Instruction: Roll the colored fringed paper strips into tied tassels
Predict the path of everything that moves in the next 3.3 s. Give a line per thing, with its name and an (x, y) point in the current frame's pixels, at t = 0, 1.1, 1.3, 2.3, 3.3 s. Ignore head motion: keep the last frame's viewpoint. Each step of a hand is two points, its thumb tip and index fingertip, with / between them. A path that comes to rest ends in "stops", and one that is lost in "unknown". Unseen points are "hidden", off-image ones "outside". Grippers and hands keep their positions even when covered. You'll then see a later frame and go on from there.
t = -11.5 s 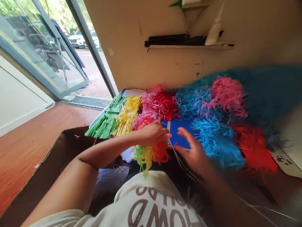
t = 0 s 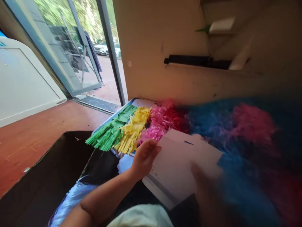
white cardboard packaging envelope: (180, 167) (174, 191) (176, 194) (179, 201) (184, 206)
left hand: (157, 148)/(154, 147) (180, 165)/(185, 167) (182, 166)/(186, 168) (192, 181)/(185, 179) (186, 193)/(189, 188)
right hand: (194, 165)/(196, 158) (182, 172)/(182, 168) (193, 182)/(191, 181) (189, 186)/(191, 178) (194, 202)/(192, 203)

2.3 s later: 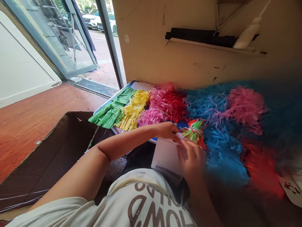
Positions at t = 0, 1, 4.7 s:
white cardboard packaging envelope: (169, 156) (173, 159) (171, 132)
left hand: (181, 144)/(176, 143) (176, 152)/(178, 149) (156, 159)/(162, 151)
right hand: (179, 148)/(181, 142) (181, 157)/(179, 158) (207, 170)/(202, 167)

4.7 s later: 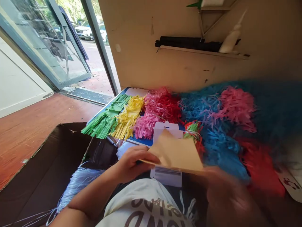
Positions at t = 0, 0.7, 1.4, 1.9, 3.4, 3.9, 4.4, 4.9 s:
orange-brown paper sheet: (176, 154) (172, 169) (172, 163) (167, 169) (169, 149) (175, 163) (171, 154) (171, 163)
left hand: (151, 171)/(158, 160) (166, 154)/(166, 143) (162, 148)/(160, 146) (169, 160)/(168, 160) (162, 111)/(170, 118) (167, 135)/(164, 137) (166, 139)/(168, 140) (174, 149)/(172, 151)
right hand: (206, 177)/(201, 173) (195, 164)/(199, 157) (198, 160)/(199, 161) (174, 160)/(172, 163) (194, 135)/(194, 135) (198, 145)/(201, 146) (187, 149)/(190, 142) (182, 153)/(184, 156)

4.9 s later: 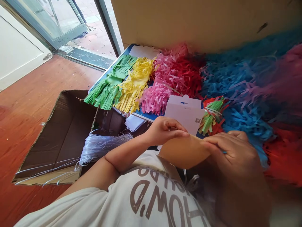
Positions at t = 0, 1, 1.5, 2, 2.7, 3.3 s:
left hand: (192, 136)/(186, 135) (192, 140)/(184, 139) (192, 139)/(183, 138) (187, 134)/(185, 133) (185, 131)/(183, 132) (184, 135)/(183, 136)
right hand: (202, 142)/(204, 146) (210, 144)/(210, 136) (195, 142)/(195, 142) (193, 137)/(192, 139) (195, 137)/(194, 139) (194, 138)/(193, 135)

